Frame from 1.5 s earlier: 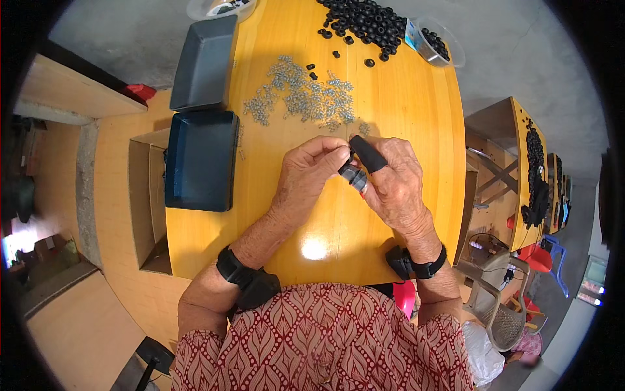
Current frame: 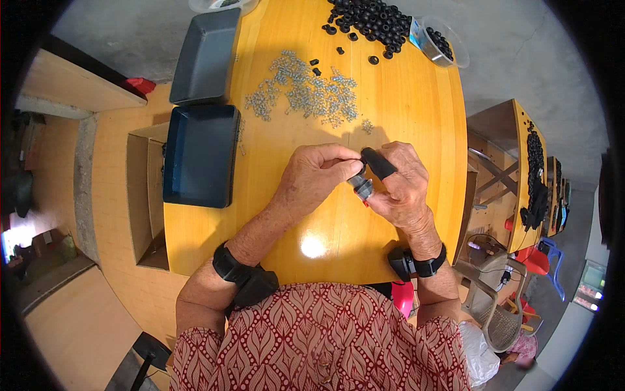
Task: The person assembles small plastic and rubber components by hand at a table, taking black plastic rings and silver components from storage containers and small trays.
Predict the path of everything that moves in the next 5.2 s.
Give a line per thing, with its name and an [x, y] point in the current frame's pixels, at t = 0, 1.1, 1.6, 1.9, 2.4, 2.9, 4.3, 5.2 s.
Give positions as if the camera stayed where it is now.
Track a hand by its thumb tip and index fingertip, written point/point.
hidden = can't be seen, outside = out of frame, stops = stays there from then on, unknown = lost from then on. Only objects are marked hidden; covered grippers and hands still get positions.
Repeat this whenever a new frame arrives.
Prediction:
black plastic ring: [360, 165] [362, 168] [359, 165] [360, 166] [346, 170] [357, 159] [332, 168] [357, 152]
left hand: [355, 167]/[358, 163] [356, 168]/[359, 167] [356, 164]/[360, 164] [355, 165]/[358, 167] [343, 137]/[359, 137] [347, 151]/[357, 151] [320, 124]/[359, 129] [350, 152]/[354, 145]
right hand: [362, 180]/[367, 156] [360, 180]/[370, 162] [357, 178]/[365, 153] [360, 182]/[371, 167] [348, 179]/[355, 158] [356, 169]/[370, 157] [341, 177]/[345, 158] [365, 168]/[367, 150]

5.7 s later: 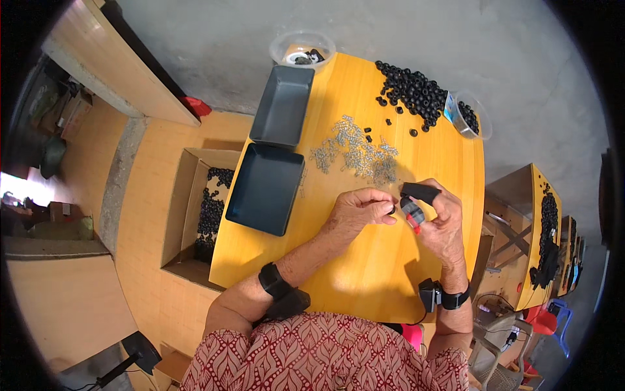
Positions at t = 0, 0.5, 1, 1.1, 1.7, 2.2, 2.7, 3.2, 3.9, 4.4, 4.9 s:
black plastic ring: [392, 209] [391, 206] [384, 203] [382, 203] [374, 192] [380, 196] [381, 199] [385, 205] [395, 221] stops
small black plastic insert: [388, 121] [388, 121] [388, 121] [388, 121] [395, 133] [390, 198] [392, 207] [396, 211] [407, 219] stops
left hand: [388, 205]/[393, 203] [388, 208]/[392, 202] [382, 210]/[385, 200] [381, 209]/[383, 198] [374, 197]/[375, 188] [382, 203]/[381, 188] [383, 207]/[383, 194] [384, 211]/[386, 200] [391, 225]/[396, 214] stops
right hand: [407, 207]/[409, 191] [368, 50]/[363, 36] [439, 133]/[438, 128] [428, 129]/[429, 125] [399, 143]/[401, 133] [395, 216]/[392, 190] [395, 219]/[398, 208] [398, 225]/[399, 213] [412, 231]/[412, 220] [413, 233]/[409, 220] [405, 235]/[404, 223]

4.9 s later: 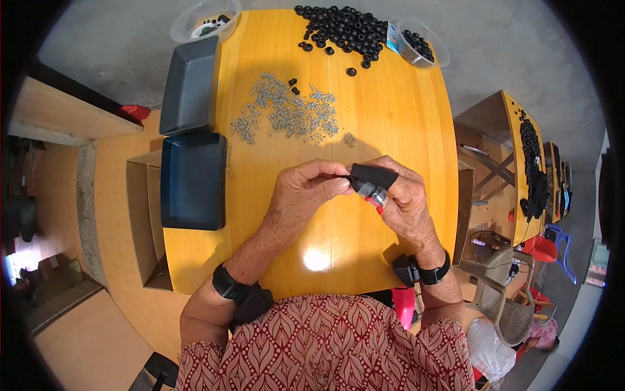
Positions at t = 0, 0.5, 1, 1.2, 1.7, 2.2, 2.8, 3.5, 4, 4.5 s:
right hand: [362, 191]/[356, 179] [364, 192]/[364, 176] [366, 192]/[360, 180] [359, 197]/[355, 179] [352, 192]/[355, 167] [352, 192]/[355, 166] [356, 196]/[358, 170] [354, 198]/[365, 191] [355, 196]/[357, 168] [358, 197]/[361, 176]

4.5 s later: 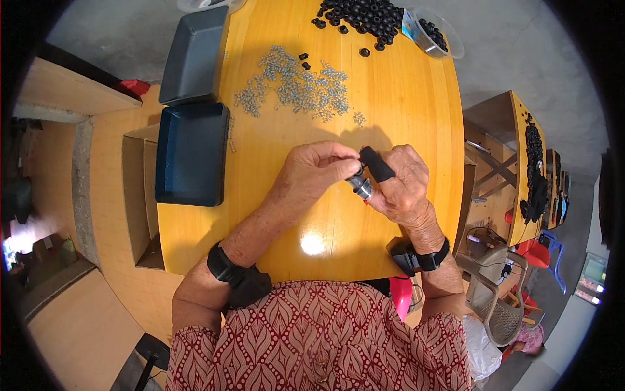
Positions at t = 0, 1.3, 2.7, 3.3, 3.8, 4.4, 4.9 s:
black plastic ring: [359, 167] [351, 153] [338, 172] [329, 156] [349, 144] [351, 149] [352, 155]
left hand: [355, 168]/[358, 161] [347, 154]/[351, 148] [334, 133]/[346, 130] [311, 120]/[338, 118] [345, 146]/[350, 139] [344, 144]/[351, 144] [345, 151]/[345, 156]
right hand: [363, 181]/[369, 159] [350, 163]/[358, 135] [341, 184]/[359, 171] [330, 172]/[335, 148] [350, 159]/[354, 124] [353, 162]/[363, 143] [352, 166]/[368, 156]

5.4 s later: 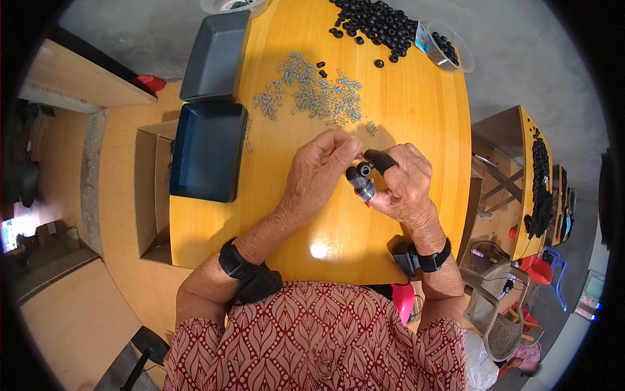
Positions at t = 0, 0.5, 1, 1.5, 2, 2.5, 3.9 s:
black plastic ring: [364, 169] [344, 192] [373, 167] [362, 161] [325, 130] hidden hidden
left hand: [354, 144]/[360, 148] [341, 136]/[371, 126] [349, 136]/[364, 124] [360, 144]/[365, 138] [351, 142]/[355, 132] [356, 133]/[357, 118] [341, 144]/[349, 139]
right hand: [360, 178]/[373, 161] [343, 193]/[356, 188] [363, 174]/[380, 171] [349, 170]/[360, 146] [316, 139]/[332, 129] [197, 151]/[189, 131] [376, 90]/[381, 80]

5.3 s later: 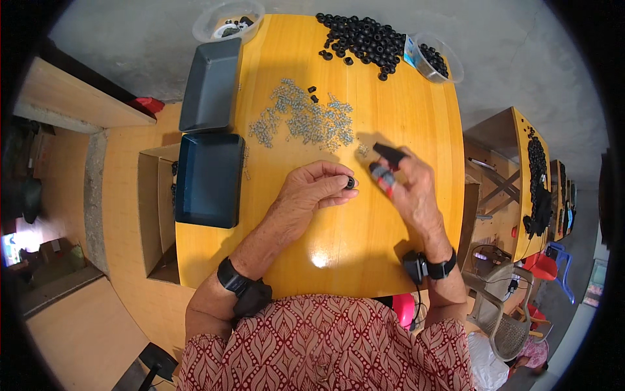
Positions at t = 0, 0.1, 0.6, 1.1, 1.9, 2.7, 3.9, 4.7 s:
black plastic ring: [350, 183] [350, 182] [348, 179] [342, 170] [342, 170] [337, 162] [349, 174] [352, 178]
left hand: [342, 179]/[348, 173] [343, 177]/[349, 172] [341, 176]/[346, 167] [334, 169]/[342, 162] [336, 169]/[342, 160] [331, 164]/[337, 153] [342, 174]/[350, 167] [347, 182]/[349, 167]
right hand: [375, 174]/[382, 164] [380, 158]/[387, 153] [345, 96]/[351, 89] [350, 90]/[354, 85] [356, 85]/[362, 84] [355, 111]/[356, 109] [371, 179]/[372, 165] [364, 194]/[365, 179]

